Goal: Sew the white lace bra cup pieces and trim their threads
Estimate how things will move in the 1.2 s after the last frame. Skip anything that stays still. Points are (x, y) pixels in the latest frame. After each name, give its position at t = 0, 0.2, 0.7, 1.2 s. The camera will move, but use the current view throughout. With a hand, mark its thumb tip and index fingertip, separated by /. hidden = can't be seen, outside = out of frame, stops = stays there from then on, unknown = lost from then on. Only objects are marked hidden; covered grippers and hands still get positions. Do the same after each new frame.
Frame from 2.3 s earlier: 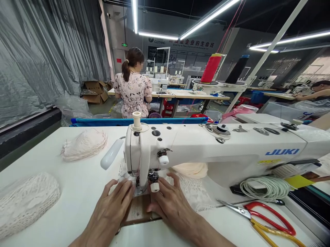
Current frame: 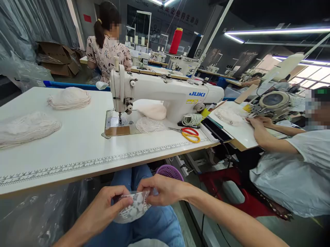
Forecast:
white lace bra cup piece: (132, 207) (130, 204) (110, 192) (100, 137)
left hand: (135, 196)/(130, 209) (130, 197)/(126, 207) (114, 170)/(109, 181) (112, 121)/(109, 123)
right hand: (148, 203)/(138, 200) (139, 201)/(135, 199) (125, 179)/(126, 179) (131, 127)/(129, 129)

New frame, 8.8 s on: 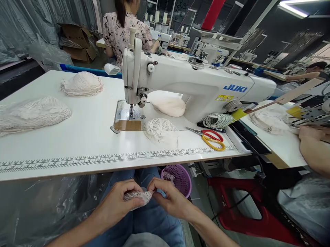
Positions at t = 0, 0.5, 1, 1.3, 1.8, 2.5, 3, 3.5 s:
white lace bra cup piece: (138, 198) (136, 202) (132, 198) (131, 200) (132, 198) (136, 199) (132, 197) (125, 194)
left hand: (143, 200)/(143, 199) (140, 194)/(140, 204) (140, 190)/(136, 199) (131, 189)/(123, 198) (135, 189)/(126, 199) (137, 188)/(131, 198) (137, 197)/(133, 197) (128, 188)/(128, 194)
right hand: (156, 195)/(150, 198) (144, 198)/(146, 198) (143, 196)/(145, 200) (147, 198)/(142, 201) (148, 206)/(139, 188) (143, 203)/(142, 202) (136, 201)/(144, 199) (129, 200)/(142, 196)

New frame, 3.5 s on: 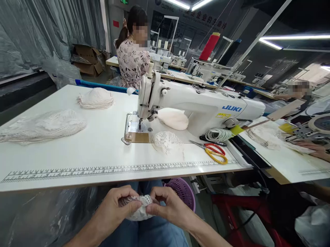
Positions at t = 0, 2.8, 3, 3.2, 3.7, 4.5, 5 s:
white lace bra cup piece: (138, 207) (133, 119) stops
white lace bra cup piece: (168, 143) (168, 143) (168, 143) (165, 147) (162, 135) stops
right hand: (144, 213)/(154, 210) (149, 135)/(144, 133) (150, 135)/(145, 134) (160, 128)/(159, 131) (152, 130)/(149, 130) (147, 128)/(145, 130) (147, 130)/(146, 131)

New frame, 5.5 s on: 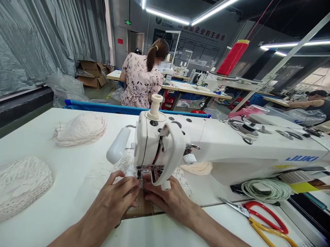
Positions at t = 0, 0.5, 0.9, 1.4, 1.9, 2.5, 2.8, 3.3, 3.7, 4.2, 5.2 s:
white lace bra cup piece: (124, 167) (124, 167) (124, 167) (124, 167) (125, 167) (125, 166) (124, 165) (123, 163) (140, 230) (142, 214) (144, 191)
white lace bra cup piece: (173, 180) (173, 181) (173, 180) (173, 181) (175, 180) (177, 181) (178, 179) (179, 177) (192, 186) stops
left hand: (139, 193)/(144, 191) (138, 193)/(144, 190) (136, 192)/(143, 194) (140, 195)/(143, 191) (141, 196)/(144, 191) (140, 195)/(142, 191) (140, 193)/(142, 192) (136, 184)/(138, 181) (135, 208)/(140, 212) (115, 207)/(134, 192) (130, 190)/(142, 187)
right hand: (147, 194)/(144, 188) (147, 194)/(143, 189) (147, 194)/(144, 188) (146, 194)/(144, 188) (147, 193)/(145, 187) (144, 204)/(141, 195) (144, 203)/(141, 194) (157, 190)/(161, 188) (153, 228)/(153, 195) (157, 195)/(154, 194) (144, 204)/(146, 185)

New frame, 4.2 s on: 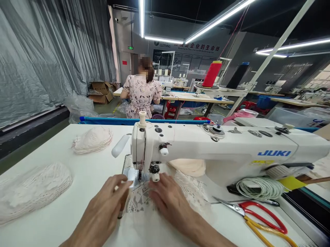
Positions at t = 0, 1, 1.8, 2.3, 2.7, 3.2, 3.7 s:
white lace bra cup piece: (140, 204) (143, 187) (142, 186) (142, 189) (143, 189) (144, 188) (144, 184)
left hand: (119, 197)/(134, 187) (131, 185)/(141, 185) (133, 189)/(137, 192) (135, 198)/(139, 201) (136, 200)/(142, 199) (136, 200)/(141, 202) (128, 198)/(144, 189)
right hand: (153, 190)/(151, 190) (142, 198)/(145, 183) (146, 196)/(149, 199) (141, 206)/(150, 204) (141, 209)/(149, 206) (141, 209)/(149, 206) (139, 229)/(144, 205)

